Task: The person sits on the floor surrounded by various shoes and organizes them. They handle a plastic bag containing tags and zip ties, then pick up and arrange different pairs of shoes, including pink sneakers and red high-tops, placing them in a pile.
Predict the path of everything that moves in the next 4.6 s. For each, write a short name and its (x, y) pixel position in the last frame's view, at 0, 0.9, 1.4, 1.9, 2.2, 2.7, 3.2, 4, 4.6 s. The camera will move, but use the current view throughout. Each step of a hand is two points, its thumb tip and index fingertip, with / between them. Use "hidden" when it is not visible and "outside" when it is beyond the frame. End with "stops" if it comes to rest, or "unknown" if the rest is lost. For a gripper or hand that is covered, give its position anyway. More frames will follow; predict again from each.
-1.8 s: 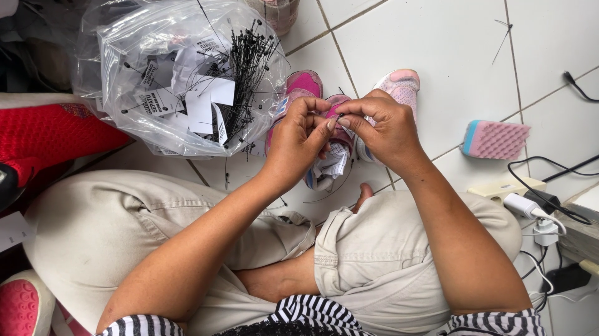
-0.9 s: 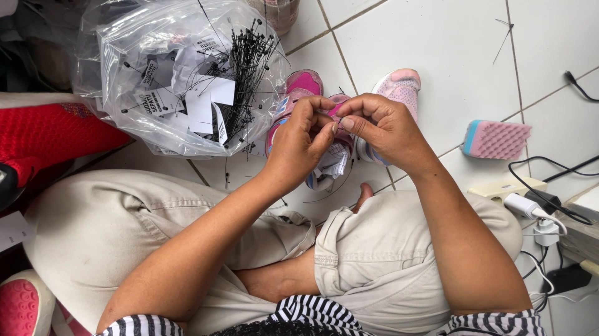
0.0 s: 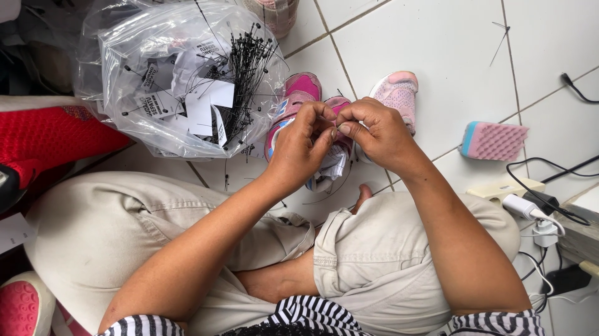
magenta velcro child's sneaker: (294, 105) (294, 105) (294, 105) (294, 105) (294, 105) (294, 105) (294, 105) (287, 144) outside
magenta velcro child's sneaker: (337, 147) (337, 147) (337, 147) (337, 147) (337, 147) (337, 147) (337, 147) (327, 174) outside
left hand: (330, 131)/(331, 117) (333, 129)/(333, 123) (333, 132)/(334, 134) (336, 136)/(338, 139) (335, 136)/(338, 139) (334, 135)/(337, 139) (328, 127)/(334, 120) (283, 152)/(281, 149) outside
right hand: (341, 123)/(341, 129) (347, 122)/(343, 123) (347, 123)/(344, 124) (344, 123)/(344, 129) (344, 123)/(346, 131) (341, 124)/(343, 133) (350, 104)/(348, 104) (309, 188)/(322, 165) outside

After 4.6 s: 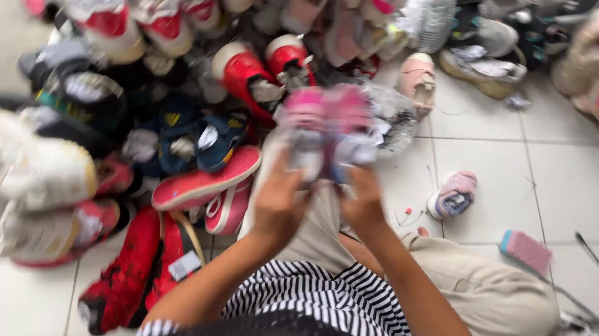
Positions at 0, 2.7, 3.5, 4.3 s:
magenta velcro child's sneaker: (303, 133) (177, 115) stops
magenta velcro child's sneaker: (350, 133) (202, 126) stops
light pink knit child's sneaker: (453, 195) (409, 165) (405, 162) (405, 162)
grey-white mesh sneaker: (412, 23) (412, 23) (401, 12) (473, 88)
grey-white mesh sneaker: (436, 23) (436, 23) (432, 10) (527, 97)
left hand: (316, 183)/(303, 177) outside (407, 35)/(389, 52) (460, 120)/(461, 128)
right hand: (326, 183)/(341, 170) (418, 165)/(421, 172) (420, 41)/(417, 53) (500, 139)/(504, 135)

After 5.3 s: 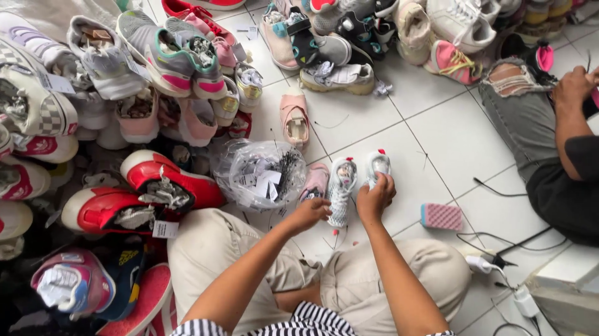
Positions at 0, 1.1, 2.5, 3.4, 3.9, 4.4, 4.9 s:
light pink knit child's sneaker: (280, 4) (280, 4) (280, 4) hidden hidden hidden (293, 14)
peach mesh shoe with blue tab: (278, 39) (273, 32) (344, 128) (339, 128) stops
peach mesh shoe with blue tab: hidden hidden (311, 3) (302, 24) (305, 28) (309, 33) (313, 38)
black and teal child's sandal: (304, 41) (297, 35) (365, 125) (374, 119) stops
grey canvas shoe with purple lining: (334, 49) (334, 49) (334, 49) (302, 45) (302, 53) stops
left hand: (327, 208)/(330, 203) (282, 59)/(272, 66) (336, 146)/(326, 158) (280, 49)/(287, 32) unknown
right hand: (367, 187)/(376, 174) (304, 69)/(301, 45) (362, 149)/(370, 141) (315, 33)/(309, 28) (316, 57)/(312, 51) (308, 51)/(307, 49) (327, 51)/(323, 38)

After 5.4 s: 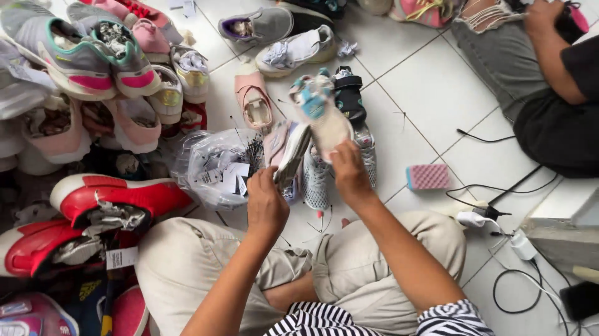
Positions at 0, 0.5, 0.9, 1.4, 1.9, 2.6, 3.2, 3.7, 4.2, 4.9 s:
light pink knit child's sneaker: (292, 187) (292, 187) (292, 187) (292, 187) (292, 187) (286, 177) (290, 188) (286, 194) (288, 189) (305, 212)
light pink knit child's sneaker: (286, 149) (273, 106) (291, 122) (281, 141) (281, 141) (281, 141) (281, 141) (276, 137) (280, 134) (295, 180)
grey-white mesh sneaker: (317, 179) (317, 179) (317, 179) (317, 179) (317, 179) (315, 169) (330, 184) stops
grey-white mesh sneaker: (366, 159) (366, 159) (366, 159) (366, 159) (366, 159) (366, 159) (357, 154) (351, 164) stops
peach mesh shoe with blue tab: (322, 114) (336, 112) (357, 106) (285, 103) (279, 149) stops
left hand: (274, 185)/(275, 168) (264, 143)/(271, 130) (295, 151)/(297, 148) (286, 206)/(287, 200) (276, 217)/(276, 201) (280, 222)/(278, 198) (288, 229)/(287, 209) (285, 214)/(276, 205) (285, 210)/(272, 196) (283, 227)/(285, 212)
right hand: (331, 157)/(332, 155) (337, 158)/(344, 150) (370, 137)/(379, 130) (288, 141)/(287, 136) (328, 159)/(327, 144) (306, 200)/(330, 171) (363, 188)/(367, 172) (277, 149)/(289, 127) (280, 145)/(292, 127) (322, 171)/(319, 167)

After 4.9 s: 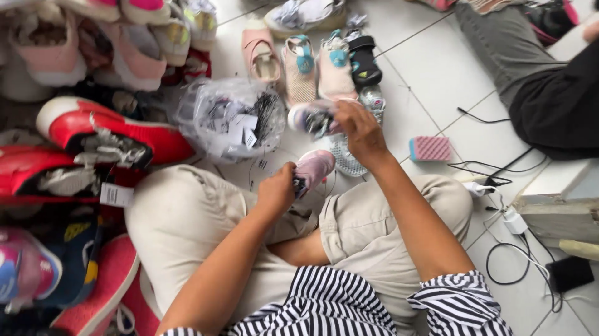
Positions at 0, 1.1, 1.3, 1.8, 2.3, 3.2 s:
light pink knit child's sneaker: (313, 171) (302, 153) (301, 156) (315, 183) stops
light pink knit child's sneaker: (316, 119) (303, 194) (310, 194) (313, 146) (282, 156) (280, 162)
left hand: (290, 185)/(293, 168) (293, 185)/(279, 166) (299, 182)/(277, 159) (312, 200)/(295, 185) (296, 184)/(294, 182) (285, 193)/(275, 186)
right hand: (339, 119)/(336, 116) (310, 187)/(319, 176) (324, 183)/(325, 175) (340, 144)/(334, 136) (312, 151)/(315, 153) (332, 174)/(340, 176)

